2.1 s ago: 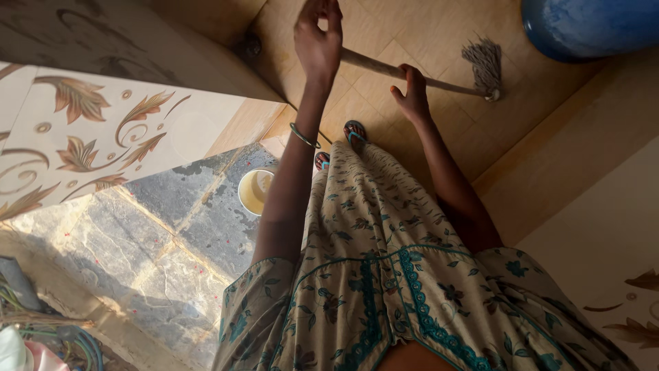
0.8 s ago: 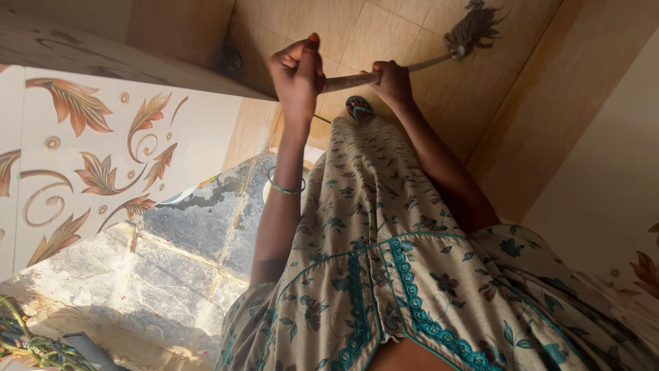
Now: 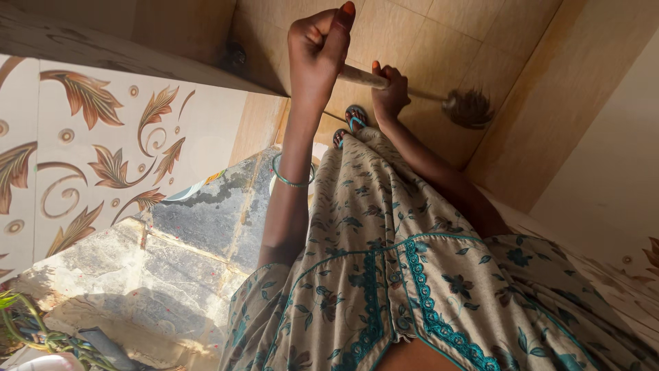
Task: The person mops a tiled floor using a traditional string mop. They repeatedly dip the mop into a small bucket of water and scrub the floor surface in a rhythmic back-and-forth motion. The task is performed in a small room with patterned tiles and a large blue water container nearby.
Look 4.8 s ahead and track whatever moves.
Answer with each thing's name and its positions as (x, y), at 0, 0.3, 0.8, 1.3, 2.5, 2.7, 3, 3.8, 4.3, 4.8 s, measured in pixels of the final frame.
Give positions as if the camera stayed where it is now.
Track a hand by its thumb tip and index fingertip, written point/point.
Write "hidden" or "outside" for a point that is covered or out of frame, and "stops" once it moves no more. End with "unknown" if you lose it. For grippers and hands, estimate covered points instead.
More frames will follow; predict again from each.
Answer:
string mop with wooden handle: (414, 93) (399, 42) (409, 67) (390, 111) (284, 55) (266, 86) (285, 99) (408, 76) (335, 27) (372, 49)
left hand: (344, 10)/(336, 53) (355, 41)/(351, 71) outside/(321, 18) (346, 10)/(349, 35) (246, 55)/(258, 78) (178, 57)/(204, 81) (125, 70)/(165, 102) (296, 58)/(313, 81) (326, 80)/(323, 111) (252, 72)/(269, 106)
right hand: (375, 64)/(381, 81) (357, 41)/(365, 55) (365, 52)/(371, 63) (381, 107)/(388, 113) (261, 88)/(267, 87) (259, 93)/(269, 96) (279, 101)/(290, 103) (369, 63)/(381, 77) (312, 52)/(329, 55) (341, 73)/(351, 71)

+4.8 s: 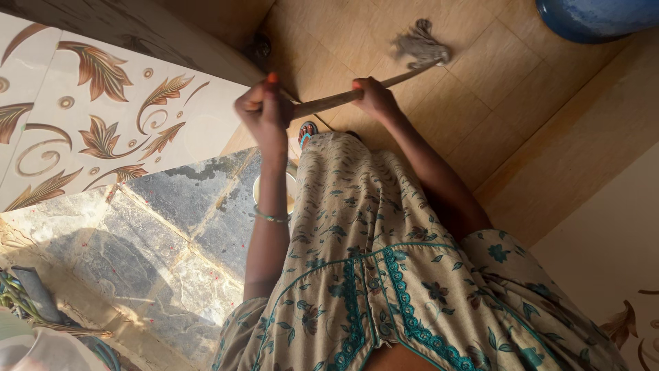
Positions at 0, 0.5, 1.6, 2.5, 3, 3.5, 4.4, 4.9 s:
string mop with wooden handle: (387, 83) (485, 119) (334, 59) (401, 105) (333, 81) (284, 74) (343, 123) (279, 99)
left hand: (271, 78)/(279, 113) (431, 110)/(422, 124) (389, 134)/(379, 149) (278, 78)/(294, 103) (263, 111)/(283, 147) (247, 107)/(264, 140) (200, 110)/(226, 142) (281, 139)/(291, 163)
right hand: (351, 96)/(361, 96) (446, 106)/(474, 97) (334, 98)/(340, 79) (362, 125)/(381, 95) (309, 114)/(324, 80) (293, 104)/(289, 90) (316, 156)/(331, 114) (285, 113)/(284, 100)

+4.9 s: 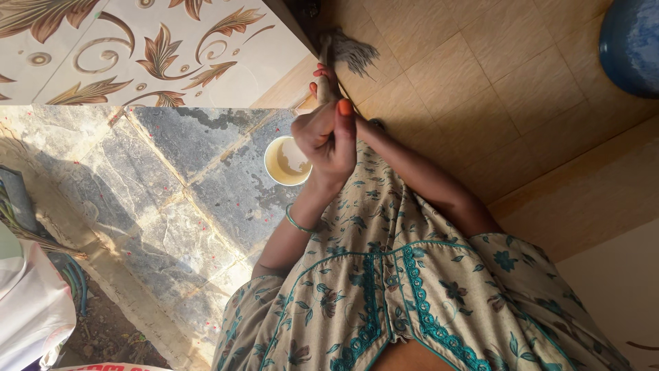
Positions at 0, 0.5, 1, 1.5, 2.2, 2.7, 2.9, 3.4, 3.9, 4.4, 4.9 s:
string mop with wooden handle: (325, 64) (314, 100) (411, 115) (444, 93) (359, 43) (441, 51) (487, 90) (521, 121) (475, 36) (377, 37) (401, 31)
left hand: (342, 104)/(340, 133) (219, 108)/(248, 139) (323, 85)/(332, 114) (392, 108)/(378, 133) (363, 101)/(358, 124) (337, 33)/(337, 68) (407, 58)/(401, 85) (494, 79)/(467, 98) (438, 86)/(428, 100) (391, 96)/(381, 118) outside
right hand: (316, 81)/(318, 67) (306, 115)/(311, 99) (400, 120)/(410, 110) (400, 100)/(433, 85) (332, 78)/(349, 71) (382, 59)/(404, 64) (431, 85)/(448, 94) (486, 97)/(488, 112) (424, 50)/(437, 59) (345, 72)/(362, 67) (361, 48)/(371, 36)

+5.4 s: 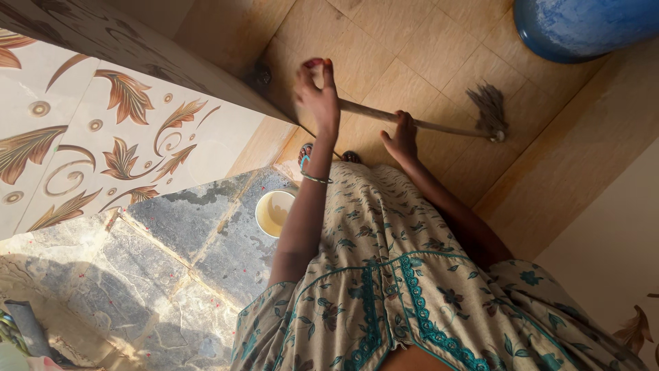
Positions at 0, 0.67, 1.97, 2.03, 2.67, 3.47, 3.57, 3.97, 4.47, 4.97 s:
string mop with wooden handle: (419, 124) (411, 138) (364, 124) (373, 132) (391, 149) (288, 109) (288, 94) (327, 135) (434, 165) (415, 116)
left hand: (328, 63)/(323, 63) (329, 83)/(335, 106) unknown
right hand: (383, 133)/(397, 111) (363, 143)/(396, 122) (361, 141)/(363, 118) (372, 148)/(377, 125) (351, 163)/(381, 133) (296, 119)/(289, 105) (292, 125)/(288, 106) (341, 142)/(329, 129) (399, 169)/(414, 141) (374, 115)/(413, 109)

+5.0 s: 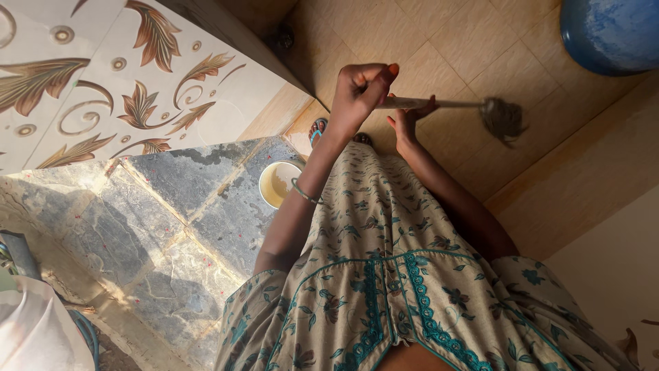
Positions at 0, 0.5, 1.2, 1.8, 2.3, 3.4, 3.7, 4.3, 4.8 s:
string mop with wooden handle: (439, 103) (360, 49) (343, 49) (479, 104) (494, 100) (357, 24) (393, 20) (478, 118) (440, 92)
left hand: (390, 69)/(377, 98) (367, 104)/(360, 125) outside/(246, 25) (403, 51)/(405, 65) (432, 91)/(438, 86) (333, 57)/(334, 54) (309, 19)/(314, 10) (406, 63)/(417, 72) (373, 38)/(376, 68)
right hand: (393, 97)/(433, 97) (348, 86)/(351, 54) (354, 63)/(341, 48) (445, 113)/(451, 91) (455, 77)/(497, 83) (335, 58)/(346, 47) (353, 47)/(362, 37) (435, 110)/(448, 100) (392, 92)/(424, 78)

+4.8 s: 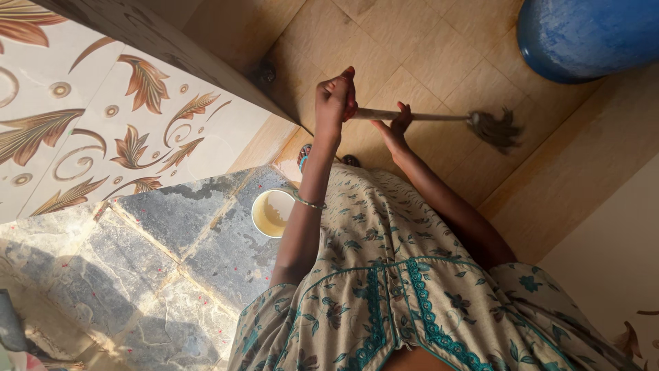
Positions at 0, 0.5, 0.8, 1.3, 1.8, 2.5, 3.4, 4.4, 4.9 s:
string mop with wooden handle: (416, 117) (329, 70) (305, 81) (335, 110) (444, 154) (423, 165) (315, 85) (429, 170) (416, 126)
left hand: (346, 76)/(352, 102) (322, 102)/(324, 126) (325, 103)/(325, 115) (240, 70)/(258, 96) (362, 90)/(367, 111) (360, 88)/(355, 113) (330, 109)/(329, 126) (342, 103)/(346, 119) (359, 90)/(346, 123)
right hand: (373, 120)/(401, 104) (314, 107)/(316, 79) (308, 110)/(304, 99) (333, 124)/(332, 105) (406, 156)/(415, 140) (389, 149)/(405, 139) (308, 105)/(308, 99) (389, 162)/(411, 145) (379, 119)/(408, 115)

